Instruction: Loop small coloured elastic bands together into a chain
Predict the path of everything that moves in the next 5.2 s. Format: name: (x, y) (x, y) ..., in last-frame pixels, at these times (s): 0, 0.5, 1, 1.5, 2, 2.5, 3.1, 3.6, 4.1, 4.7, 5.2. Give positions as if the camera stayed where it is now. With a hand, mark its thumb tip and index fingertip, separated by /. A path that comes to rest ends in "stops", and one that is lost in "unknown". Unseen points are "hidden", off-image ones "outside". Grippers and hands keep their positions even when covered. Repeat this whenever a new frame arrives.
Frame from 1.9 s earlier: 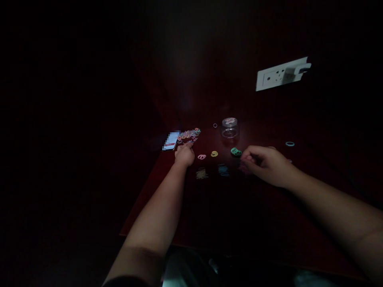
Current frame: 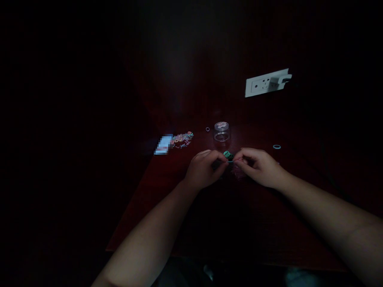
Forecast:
left hand: (227, 164)/(226, 163) (228, 165)/(232, 158) (228, 164)/(228, 164) (227, 165)/(227, 165) (225, 167)/(225, 167) (228, 172)/(229, 171) (227, 172)/(228, 170) (229, 169)/(227, 168) (230, 170)/(228, 166) (229, 167)/(227, 166) (227, 167)/(226, 166)

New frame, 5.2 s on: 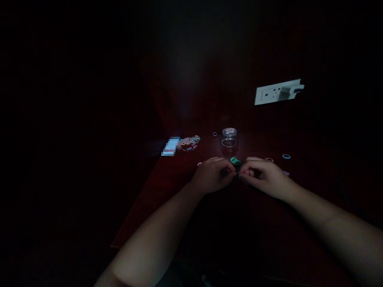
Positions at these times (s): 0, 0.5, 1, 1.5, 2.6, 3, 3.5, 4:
left hand: (234, 174)/(233, 173) (219, 175)/(221, 176) (220, 182)/(221, 181) (222, 184)/(220, 182) (226, 192)/(226, 183) (221, 175)/(223, 176) (223, 187)/(223, 182) (216, 192)/(220, 178)

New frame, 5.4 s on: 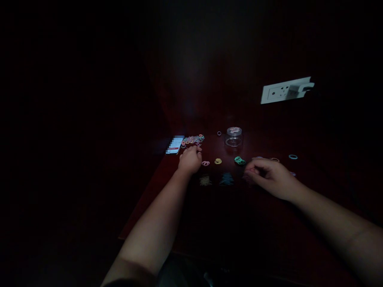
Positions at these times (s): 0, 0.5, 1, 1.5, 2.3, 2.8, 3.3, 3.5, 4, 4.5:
left hand: (201, 153)/(202, 152) (194, 154)/(195, 148) (194, 152)/(194, 147) (190, 149)/(190, 148) (191, 148)/(190, 149) (191, 145)/(191, 146) (242, 169)/(241, 170) (240, 168)/(238, 169) (243, 171)/(241, 171) (242, 174)/(239, 174)

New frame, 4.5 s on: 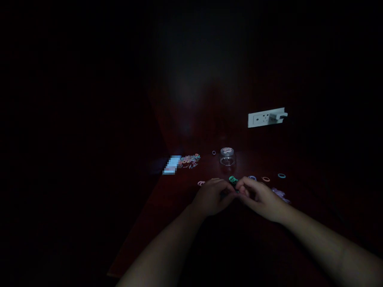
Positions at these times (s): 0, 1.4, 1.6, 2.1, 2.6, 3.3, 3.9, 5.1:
left hand: (236, 195)/(233, 194) (232, 195)/(231, 194) (231, 195)/(230, 194) (230, 194)/(229, 194) (229, 195)/(229, 194) (229, 195)/(230, 196) (215, 197)/(217, 198) (216, 207)/(216, 208)

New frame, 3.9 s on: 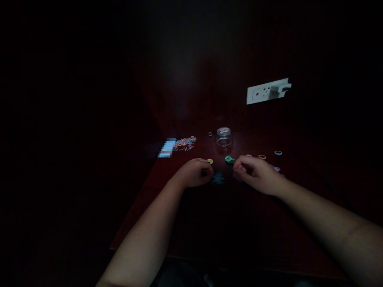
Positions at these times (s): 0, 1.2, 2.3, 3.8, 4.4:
left hand: (211, 176)/(213, 177) (212, 185)/(212, 186) (218, 191)/(217, 178) (187, 156)/(189, 151) (185, 154)/(186, 149)

